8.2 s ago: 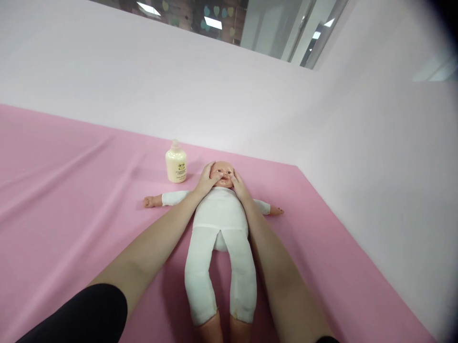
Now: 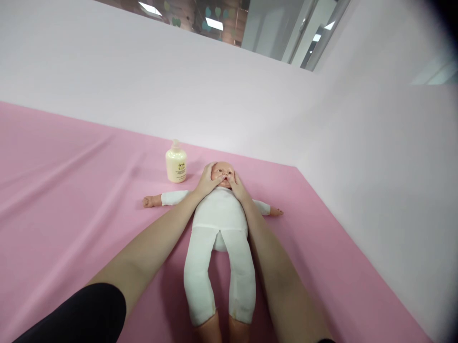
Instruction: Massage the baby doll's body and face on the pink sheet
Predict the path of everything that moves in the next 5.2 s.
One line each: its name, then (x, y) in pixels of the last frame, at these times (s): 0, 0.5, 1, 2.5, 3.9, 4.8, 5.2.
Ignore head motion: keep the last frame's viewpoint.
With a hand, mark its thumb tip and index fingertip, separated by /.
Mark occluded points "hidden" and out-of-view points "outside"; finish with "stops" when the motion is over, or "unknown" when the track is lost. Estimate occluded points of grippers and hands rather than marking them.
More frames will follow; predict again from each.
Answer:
left hand: (224, 177)/(217, 163) (222, 174)/(218, 162) (216, 168)/(218, 163) (223, 176)/(218, 163) (213, 167)/(217, 163) stops

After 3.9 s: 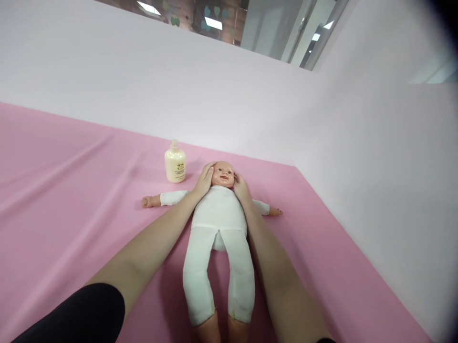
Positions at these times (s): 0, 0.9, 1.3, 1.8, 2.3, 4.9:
left hand: (212, 167)/(216, 163) (211, 167)/(214, 164) (209, 167)/(214, 164) (211, 167)/(214, 164) (221, 175)/(215, 163) (212, 170)/(214, 163)

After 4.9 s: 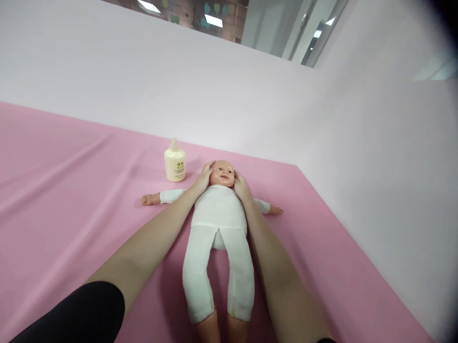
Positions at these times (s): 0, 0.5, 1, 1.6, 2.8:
left hand: (212, 168)/(214, 161) (209, 178)/(215, 162) (210, 182)/(214, 161) (214, 182)/(216, 161) (224, 183)/(215, 159)
right hand: (231, 175)/(227, 170) (231, 177)/(224, 170) (231, 182)/(224, 171) (231, 185)/(227, 169) unknown

